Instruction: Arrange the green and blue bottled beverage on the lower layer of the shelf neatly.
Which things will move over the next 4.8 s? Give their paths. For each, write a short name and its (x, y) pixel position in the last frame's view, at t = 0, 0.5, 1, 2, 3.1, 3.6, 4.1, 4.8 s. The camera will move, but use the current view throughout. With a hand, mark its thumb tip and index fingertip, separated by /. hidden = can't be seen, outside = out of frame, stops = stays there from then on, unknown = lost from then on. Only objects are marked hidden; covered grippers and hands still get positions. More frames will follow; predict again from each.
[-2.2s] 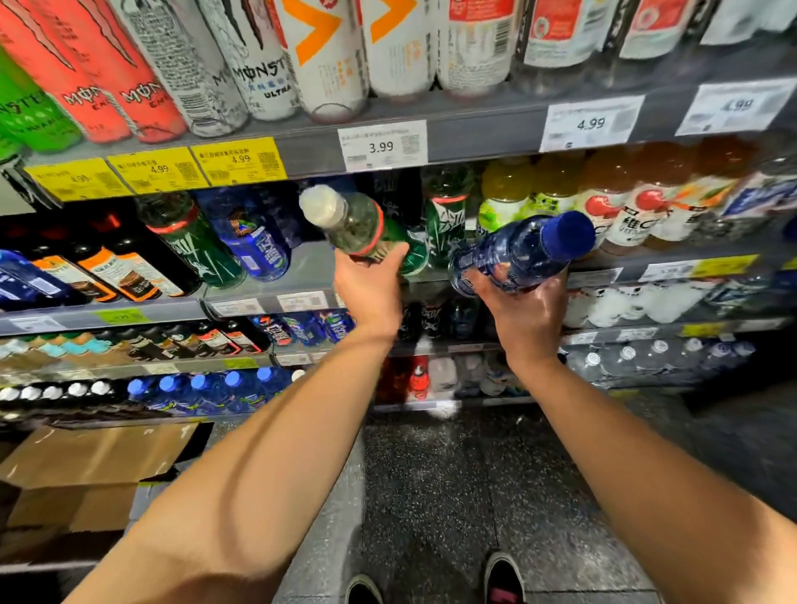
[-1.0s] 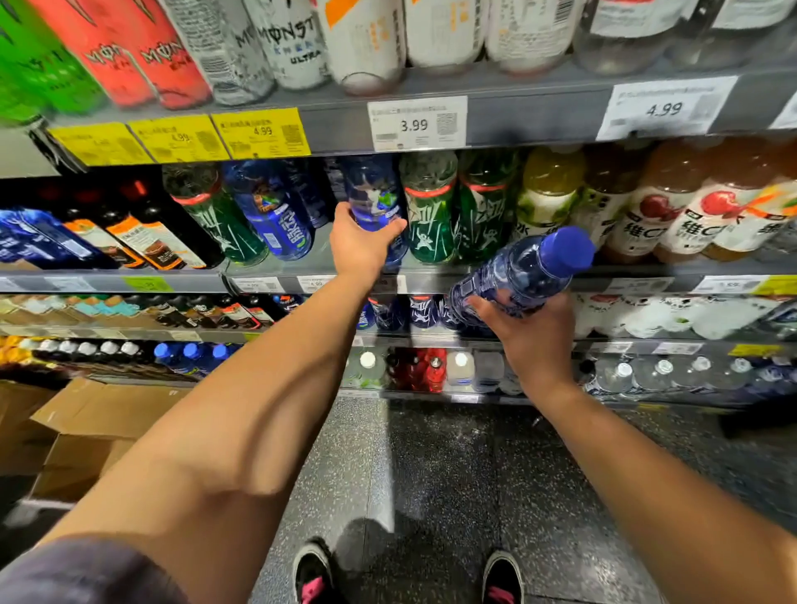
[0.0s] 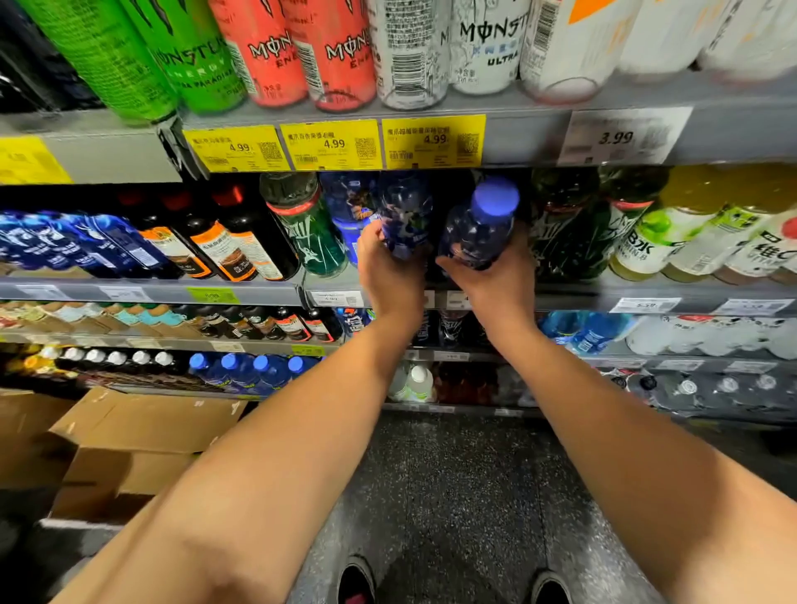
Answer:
blue bottle with blue cap: (479, 227) (463, 218) (475, 224) (324, 241) (298, 232) stops
green bottle with white cap: (304, 224) (304, 224) (301, 217) (209, 280) (325, 276) (429, 236) (468, 218) (482, 238)
left hand: (423, 244)/(397, 227) (345, 258)/(322, 242) (333, 227)/(290, 218) (254, 296)/(216, 295) (365, 305)/(325, 278) (480, 263)/(423, 252) (502, 235)/(458, 223) (508, 242)/(491, 231)
right hand: (438, 256)/(485, 220) (439, 243)/(478, 206) (448, 249)/(484, 217) (294, 277)/(331, 233) (403, 278)/(412, 263) (543, 280)/(552, 271) (537, 266)/(560, 239) (552, 247)/(554, 229)

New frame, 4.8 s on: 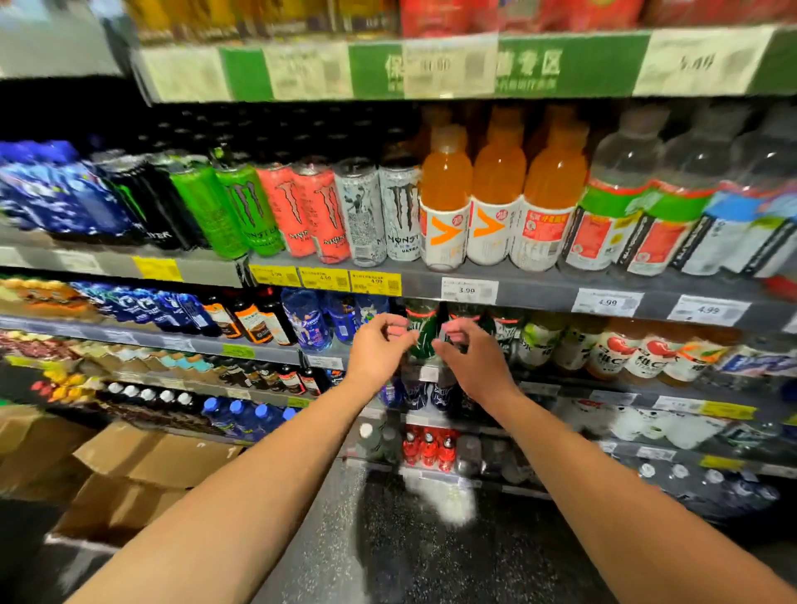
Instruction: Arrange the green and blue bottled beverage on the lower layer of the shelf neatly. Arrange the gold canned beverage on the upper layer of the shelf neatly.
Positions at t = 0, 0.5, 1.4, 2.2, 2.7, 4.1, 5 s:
left hand: (415, 335)/(407, 328) (275, 122)/(264, 108) outside outside outside outside outside
right hand: (432, 341)/(439, 331) (333, 136)/(339, 128) outside outside outside outside outside

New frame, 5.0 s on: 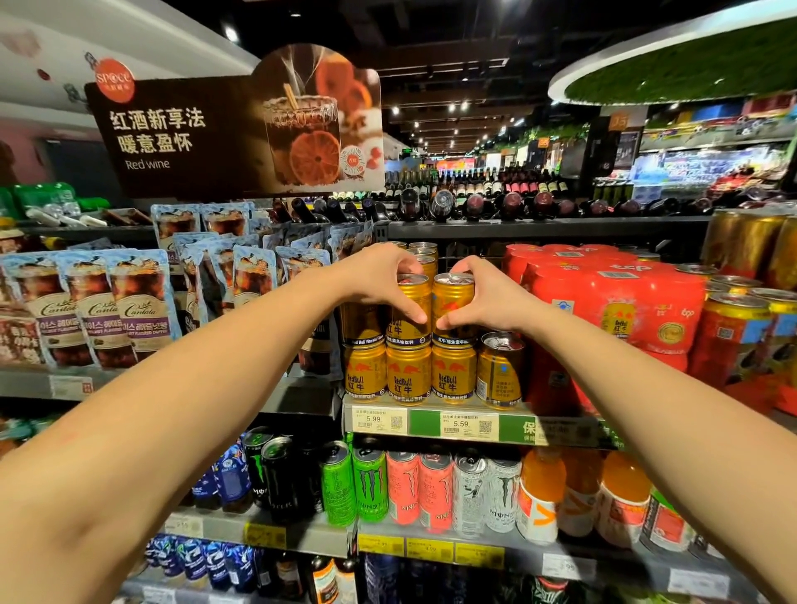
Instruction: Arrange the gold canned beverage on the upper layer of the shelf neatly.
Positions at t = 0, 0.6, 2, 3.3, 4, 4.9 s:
gold Red Bull can: (500, 318) (500, 318) (500, 318) (490, 289) (492, 219) (514, 254)
left hand: (426, 318)/(419, 273) (430, 318)/(417, 267) (468, 251)/(471, 245) (487, 287)/(503, 274) (485, 206)/(486, 216) (520, 237)/(517, 220)
right hand: (436, 326)/(450, 277) (441, 321)/(452, 276) (505, 283)/(501, 269) (493, 284)/(481, 262) (497, 243)/(519, 201) (502, 260)/(507, 232)

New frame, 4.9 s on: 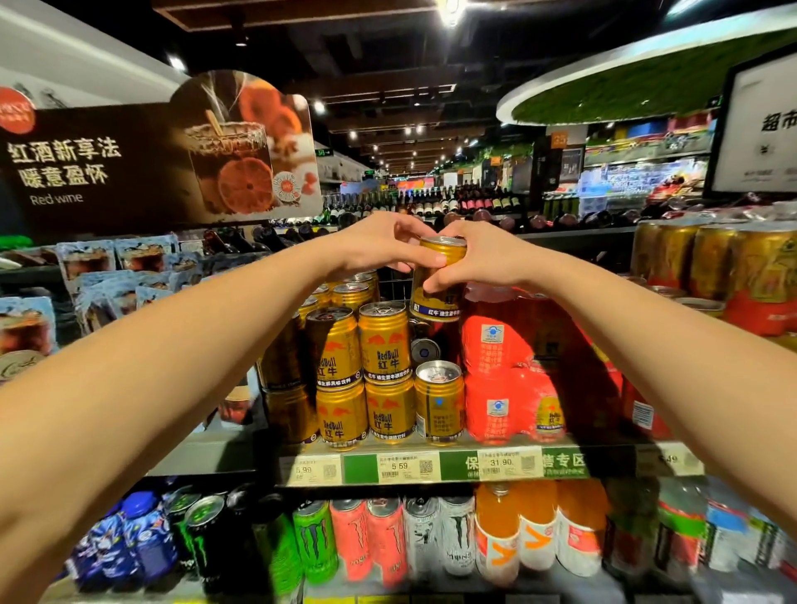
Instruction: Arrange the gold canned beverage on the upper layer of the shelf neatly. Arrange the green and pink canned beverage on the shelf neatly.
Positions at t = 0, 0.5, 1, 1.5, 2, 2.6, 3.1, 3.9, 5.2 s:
gold Red Bull can: (438, 279) (437, 317) (437, 342) stops
green Monster can: (281, 554) (281, 554) (281, 554) (281, 554) (281, 554) (281, 554) (281, 554) (281, 554) (285, 534)
left hand: (441, 262)/(440, 243) (433, 307)/(429, 284) (426, 327)/(435, 306) (429, 331)/(442, 309) (404, 345)/(387, 319) (401, 337)/(401, 292) (387, 351)/(400, 315) (233, 577)/(222, 539) (252, 525)/(255, 477)
right hand: (424, 286)/(432, 256) (424, 324)/(433, 297) (431, 342)/(443, 321) (430, 333)/(447, 315) (431, 334)/(432, 309) (430, 336)/(434, 299) (397, 353)/(400, 315) (316, 573)/(322, 527) (254, 527)/(293, 474)

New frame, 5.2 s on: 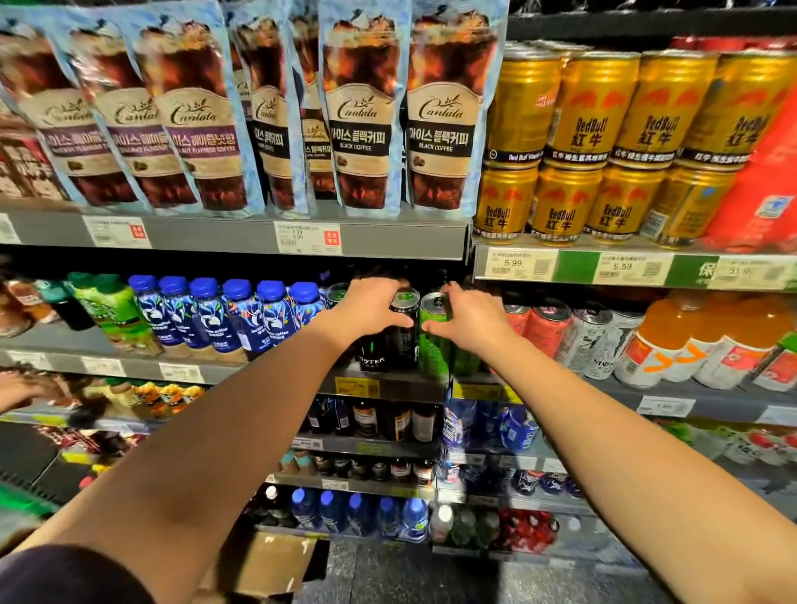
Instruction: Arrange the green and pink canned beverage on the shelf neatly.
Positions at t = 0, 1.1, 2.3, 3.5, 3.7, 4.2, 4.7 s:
green Monster can: (466, 355) (468, 335) (470, 335) (483, 338) stops
pink Monster can: (513, 320) (513, 320) (513, 320) (508, 340) (511, 342) stops
left hand: (413, 321)/(403, 283) (450, 331)/(449, 290) (453, 330)/(450, 294) (519, 325)/(492, 312) (521, 329)/(496, 313) (519, 328)/(500, 307) (561, 335)/(537, 313)
right hand: (420, 322)/(445, 282) (468, 323)/(485, 312) (468, 335)/(485, 310) (538, 328)/(557, 321) (536, 328)/(555, 318) (563, 346)/(572, 321) (581, 339)/(589, 318)

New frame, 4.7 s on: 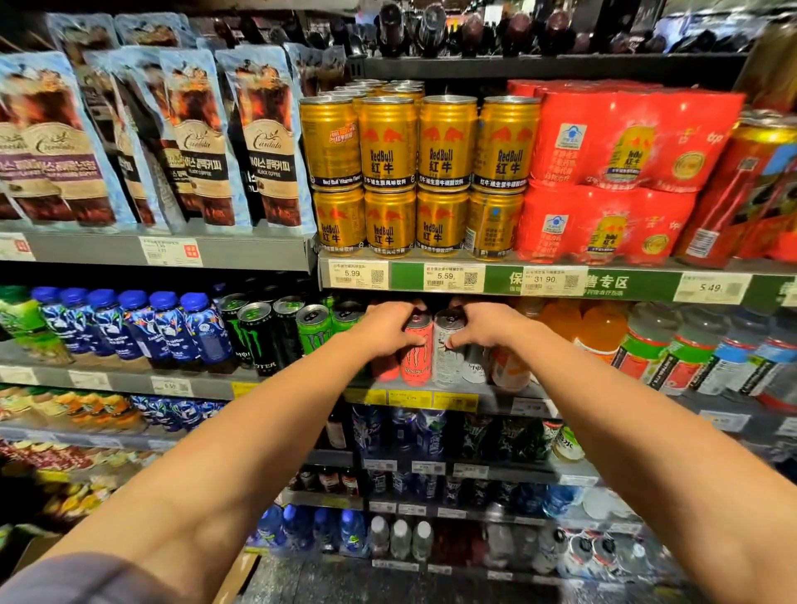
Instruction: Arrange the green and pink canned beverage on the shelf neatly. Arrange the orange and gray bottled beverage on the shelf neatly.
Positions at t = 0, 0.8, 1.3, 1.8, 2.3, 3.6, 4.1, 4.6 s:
orange drink bottle: (513, 361) (513, 361) (523, 344) (525, 347) (523, 345) (523, 338) stops
orange drink bottle: (559, 324) (559, 334) (558, 341) (550, 342) (554, 346) (563, 348) (561, 342) (567, 346)
orange drink bottle: (599, 334) (599, 334) (599, 334) (599, 334) (599, 334) (611, 349) (604, 342) (610, 333)
left hand: (427, 340)/(412, 320) (448, 334)/(432, 331) (523, 368)/(514, 328) (551, 348)/(520, 324) (545, 344)/(510, 319) (593, 350)/(547, 326) (586, 342)/(540, 316) (664, 366)/(639, 339)
right hand: (446, 344)/(461, 325) (477, 340)/(481, 315) (562, 349)/(590, 321) (545, 346)/(570, 328) (548, 351)/(571, 322) (593, 353)/(626, 328) (594, 352)/(629, 321) (685, 374)/(704, 367)

